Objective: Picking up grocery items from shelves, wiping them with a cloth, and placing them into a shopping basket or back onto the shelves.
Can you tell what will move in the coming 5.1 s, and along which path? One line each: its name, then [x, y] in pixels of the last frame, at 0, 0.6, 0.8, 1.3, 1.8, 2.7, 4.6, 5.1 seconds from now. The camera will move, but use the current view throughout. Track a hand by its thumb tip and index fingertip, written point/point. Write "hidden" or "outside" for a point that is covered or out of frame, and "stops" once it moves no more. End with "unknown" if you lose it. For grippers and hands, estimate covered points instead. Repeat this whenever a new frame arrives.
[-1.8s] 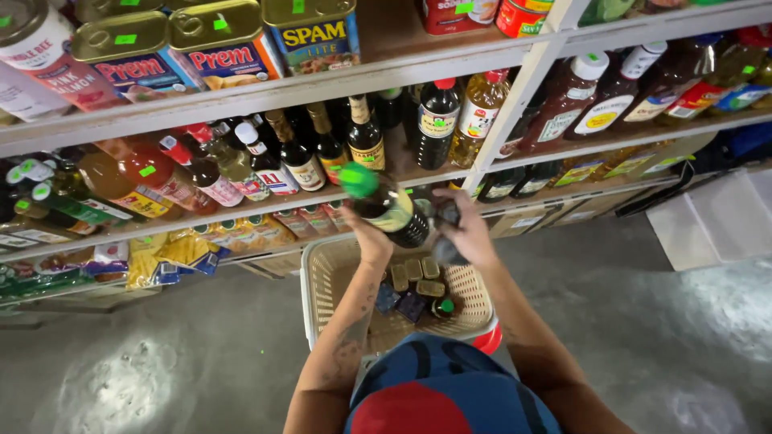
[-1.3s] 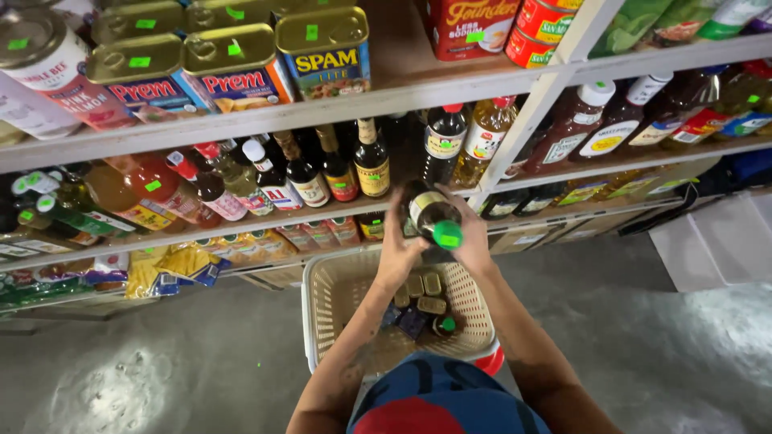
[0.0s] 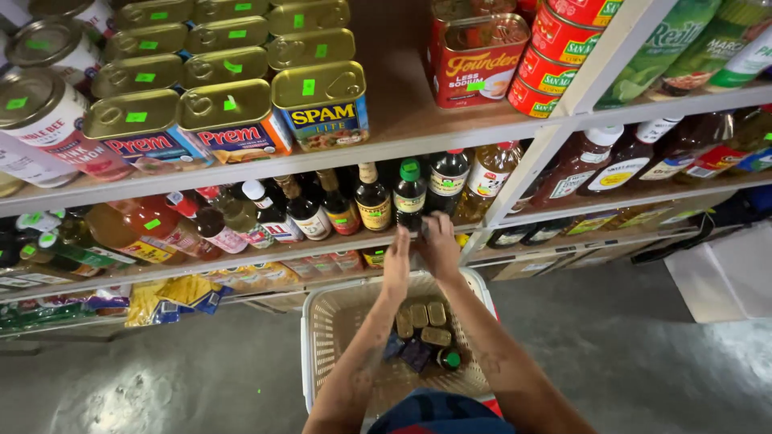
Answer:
green-capped soy sauce bottle: [409, 197] [411, 189] [409, 185] [406, 179] stops
green-capped soy sauce bottle: [448, 358] [448, 358] [448, 358] [448, 358] [448, 358] [447, 357] [385, 249] [382, 242]
gray cloth: [420, 250] [422, 236] [420, 235] [418, 216] [421, 227] [447, 374] [390, 332] [389, 307]
left hand: [407, 229]/[406, 229] [409, 217]/[403, 216] [410, 209]/[401, 211] [411, 199]/[404, 206] [428, 220]/[412, 204] [422, 373]/[419, 359] [386, 274]/[374, 254] [371, 276]/[386, 263]
right hand: [418, 232]/[427, 215] [419, 238]/[422, 208] [416, 239]/[420, 206] [409, 236]/[417, 229] [428, 231]/[425, 223] [442, 354]/[445, 338] [383, 322]/[404, 287] [380, 315]/[389, 270]

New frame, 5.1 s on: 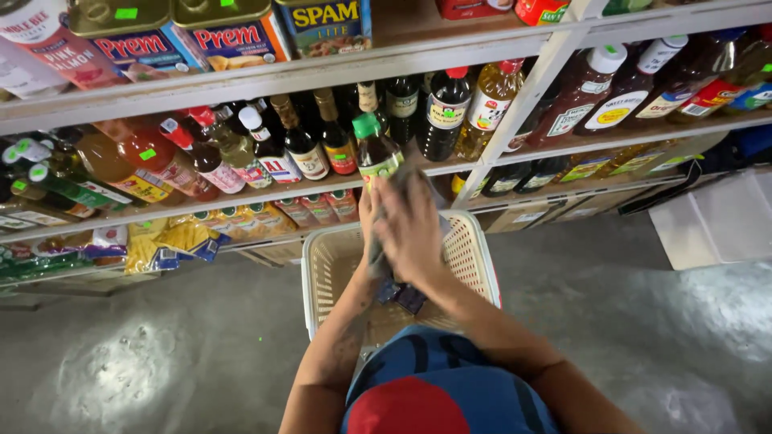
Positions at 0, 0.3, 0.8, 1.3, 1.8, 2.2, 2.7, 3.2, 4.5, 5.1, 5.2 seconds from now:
green-capped soy sauce bottle: [380, 165] [390, 189] [377, 187] [396, 195] [408, 197] [438, 162] [403, 139] [402, 123] stops
red-capped Kikkoman soy sauce bottle: [445, 115] [445, 115] [445, 115] [445, 115] [445, 115] [445, 115] [445, 115] [445, 115] [445, 115] [449, 141] [458, 156]
gray cloth: [392, 211] [432, 256] [404, 208] [433, 251] [457, 257] [438, 216] [413, 189] [413, 187] [424, 140] [434, 160] [456, 184]
left hand: [372, 184]/[386, 174] [364, 179]/[370, 157] [377, 173]/[377, 176] [383, 184]/[354, 154] [420, 216]/[408, 182] [432, 191]/[402, 170] [409, 165]/[388, 156] [411, 167]/[393, 159] [425, 146]/[426, 126] [436, 164]/[430, 129] [459, 184]/[439, 134]
right hand: [383, 218]/[391, 175] [413, 200]/[428, 195] [402, 196]/[403, 161] [420, 191]/[424, 172] [421, 251]/[428, 196] [422, 190]/[441, 171] [407, 167]/[423, 141] [411, 181]/[417, 153] [443, 110]/[463, 85] [443, 122]/[468, 106] [453, 142]/[478, 120]

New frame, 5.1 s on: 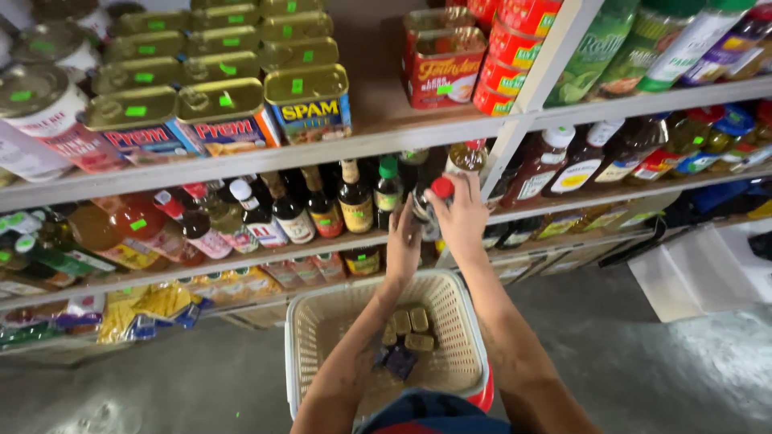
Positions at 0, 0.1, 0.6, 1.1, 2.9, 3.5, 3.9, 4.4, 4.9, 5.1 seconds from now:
red-capped Kikkoman soy sauce bottle: [431, 203] [440, 217] [409, 265] [395, 276] [386, 259] [379, 257] [381, 248] [368, 234] [373, 230] [400, 254]
gray cloth: [416, 223] [437, 245] [491, 228] [433, 293] [416, 266] [420, 314] [436, 314] [408, 265] [402, 262] [423, 309]
left hand: [419, 226]/[411, 195] [440, 246]/[419, 202] [433, 279]/[405, 248] [380, 268]/[386, 254] [374, 258]/[366, 246] [396, 270]/[343, 246] [376, 258]/[366, 235] [361, 250]/[355, 232] [368, 245]/[358, 225] [391, 264]/[374, 236]
right hand: [422, 191]/[443, 176] [432, 210]/[452, 190] [524, 196]/[507, 185] [420, 253]/[421, 242] [425, 243]/[420, 228] [416, 262]/[391, 259] [418, 261]/[401, 252] [384, 288]/[384, 254] [372, 296]/[390, 254] [394, 311]/[418, 257]

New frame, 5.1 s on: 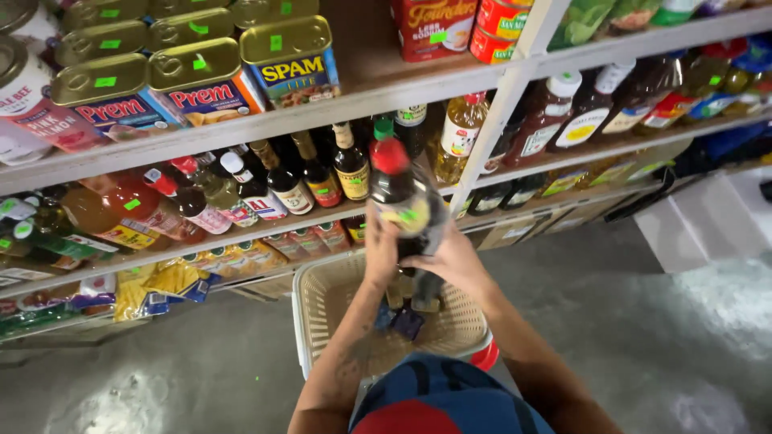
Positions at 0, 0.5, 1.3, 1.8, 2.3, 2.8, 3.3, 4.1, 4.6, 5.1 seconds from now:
red-capped Kikkoman soy sauce bottle: [404, 211] [457, 195] [426, 169] [420, 150] [417, 145] [414, 143] [423, 105] stops
gray cloth: [429, 265] [451, 244] [443, 184] [435, 189] [428, 180] [424, 182] [419, 199] [417, 308] [406, 282] [432, 286]
blue luncheon meat can: [384, 317] [384, 317] [384, 317] [384, 317] [384, 317] [384, 317] [384, 317] [384, 317] [330, 282] [346, 276]
left hand: [396, 221]/[377, 194] [451, 220]/[412, 173] [423, 182]/[401, 178] [420, 182]/[404, 176] [424, 181]/[403, 173] [431, 185]/[403, 170] [417, 225]/[406, 201] [386, 306]/[384, 308] [384, 272]/[369, 278] [396, 254]/[402, 261]
right hand: [401, 268]/[423, 213] [455, 220]/[471, 189] [430, 180]/[439, 169] [422, 205]/[437, 184] [420, 209]/[425, 189] [422, 204]/[424, 193] [421, 204]/[419, 184] [410, 301]/[411, 290] [404, 270]/[406, 267] [429, 279]/[436, 271]

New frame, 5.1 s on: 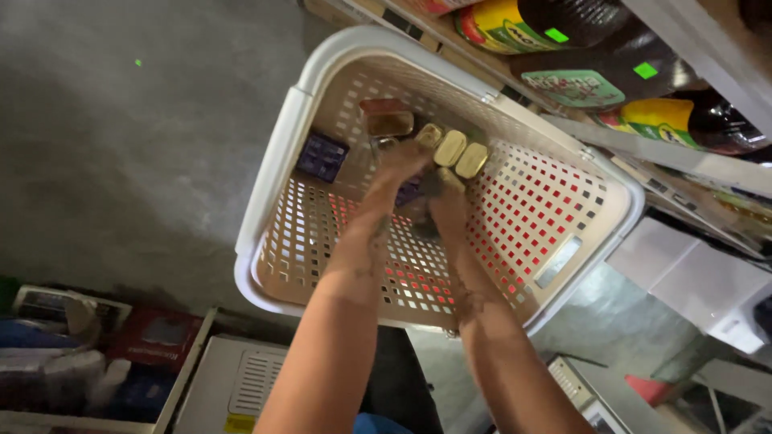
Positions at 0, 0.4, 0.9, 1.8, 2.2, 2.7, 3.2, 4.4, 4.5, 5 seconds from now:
gray cloth: [427, 205] [447, 197] [426, 144] [414, 164] [481, 195] outside hidden outside outside hidden
red Founders luncheon meat can: [387, 118] [387, 118] [368, 100] [374, 132] [478, 163] hidden hidden hidden hidden outside
blue luncheon meat can: [387, 147] [390, 144] [393, 206] stops
left hand: [434, 151]/[425, 161] [384, 143]/[380, 140] [372, 140]/[370, 126] [385, 151]/[374, 105] [477, 207]/[437, 135] outside outside outside outside outside
right hand: [428, 196]/[443, 192] [434, 188]/[455, 187] [433, 157]/[446, 118] [438, 135]/[431, 137] [477, 164]/[461, 145] outside unknown

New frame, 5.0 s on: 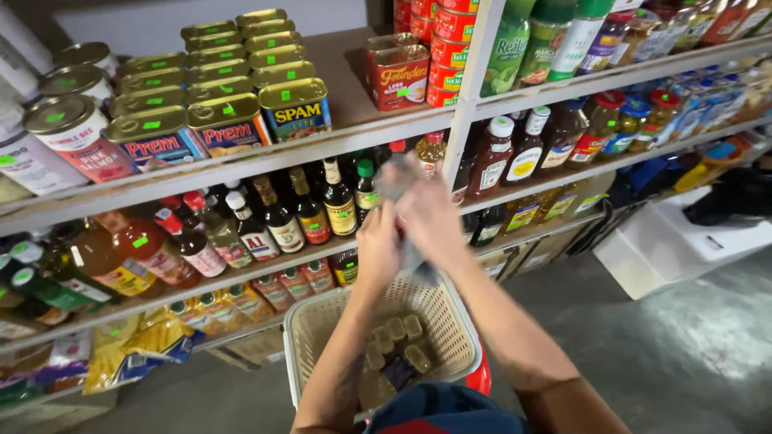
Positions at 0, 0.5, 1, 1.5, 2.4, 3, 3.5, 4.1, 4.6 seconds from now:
gray cloth: [404, 205] [453, 202] [458, 171] [439, 246] [421, 190] [411, 198] [413, 216] [410, 204] [393, 217]
red Founders luncheon meat can: [393, 223] [406, 191] [401, 195] [409, 201] [400, 216] [374, 230] [377, 209] [398, 224] [377, 210]
left hand: [406, 232]/[397, 214] [392, 192]/[392, 191] [411, 200]/[373, 185] [393, 175]/[368, 162] [385, 189]/[404, 184] [357, 215]/[384, 196] [339, 218]/[349, 208] [370, 209]/[389, 186] [365, 205]/[382, 185]
right hand: [402, 194]/[387, 173] [454, 194]/[456, 158] [455, 160]/[449, 147] [449, 176]/[414, 174] [417, 188]/[405, 185] [397, 227]/[381, 206] [415, 232]/[427, 195] [421, 192]/[404, 195] [387, 239]/[376, 220]

